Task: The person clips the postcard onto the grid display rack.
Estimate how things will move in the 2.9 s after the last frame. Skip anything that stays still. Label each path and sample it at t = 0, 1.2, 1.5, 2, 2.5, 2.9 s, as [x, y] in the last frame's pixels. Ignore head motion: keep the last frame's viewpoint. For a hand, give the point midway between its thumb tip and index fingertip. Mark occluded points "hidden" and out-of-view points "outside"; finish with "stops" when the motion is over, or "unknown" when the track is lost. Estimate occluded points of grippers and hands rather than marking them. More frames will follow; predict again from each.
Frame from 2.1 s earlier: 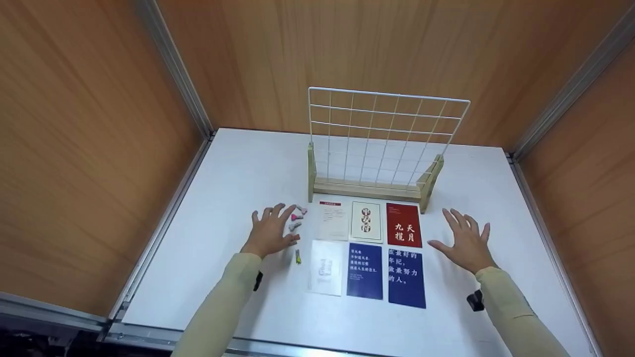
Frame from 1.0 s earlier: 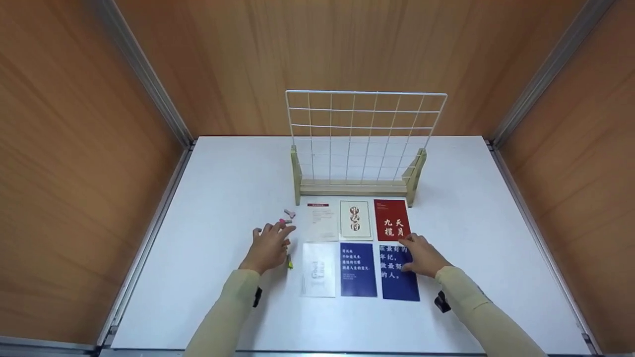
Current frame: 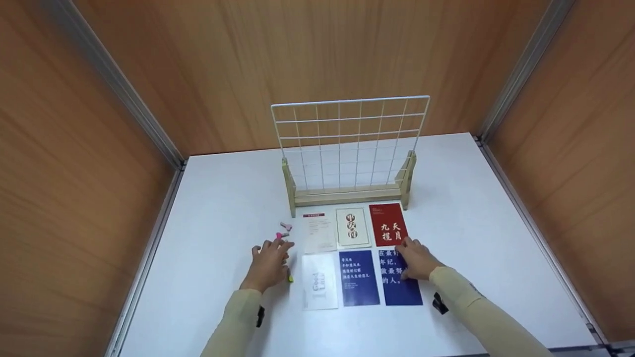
navy postcard with large white text: [400, 278] [404, 273] [407, 266] [402, 240] [403, 208] [404, 183]
left hand: [287, 255] [289, 265] [288, 266] [286, 269] stops
right hand: [392, 265] [405, 251] [409, 244] [408, 223] [410, 194] [414, 170]

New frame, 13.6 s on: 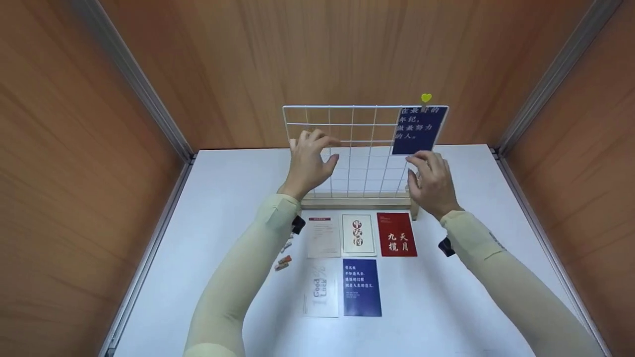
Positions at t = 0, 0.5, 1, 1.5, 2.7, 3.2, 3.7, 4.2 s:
left hand: [336, 150] [319, 179] [299, 212] [285, 246] [281, 260] [282, 259] [280, 254] [284, 247]
right hand: [404, 165] [377, 225] [369, 255] [368, 267] [367, 269] [367, 266] stops

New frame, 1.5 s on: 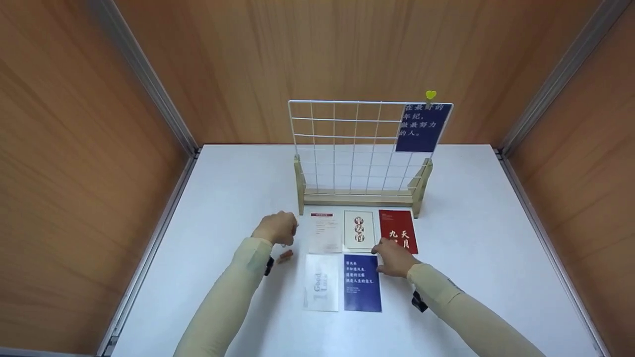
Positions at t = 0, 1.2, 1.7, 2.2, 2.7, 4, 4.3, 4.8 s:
navy postcard with small white text: [362, 283] [362, 283] [362, 283] [363, 282] [364, 281] [365, 269] [364, 261] [366, 241]
left hand: [287, 240] [283, 253] [284, 253] [282, 248] [286, 241] [295, 228] stops
right hand: [369, 262] [368, 265] [368, 262] [368, 261] [367, 259] [368, 250] [369, 244] [371, 225]

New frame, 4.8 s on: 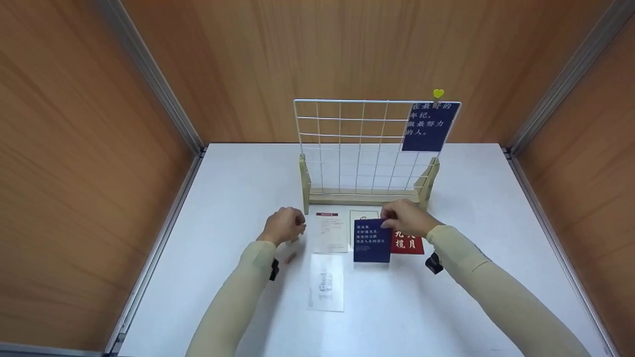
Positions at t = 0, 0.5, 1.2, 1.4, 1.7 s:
navy postcard with small white text: [372, 241] [372, 217] [374, 187] [374, 177] [376, 161]
left hand: [300, 227] [300, 222] [307, 203] [310, 199] [312, 194]
right hand: [377, 225] [380, 205] [383, 175] [384, 166] [386, 150]

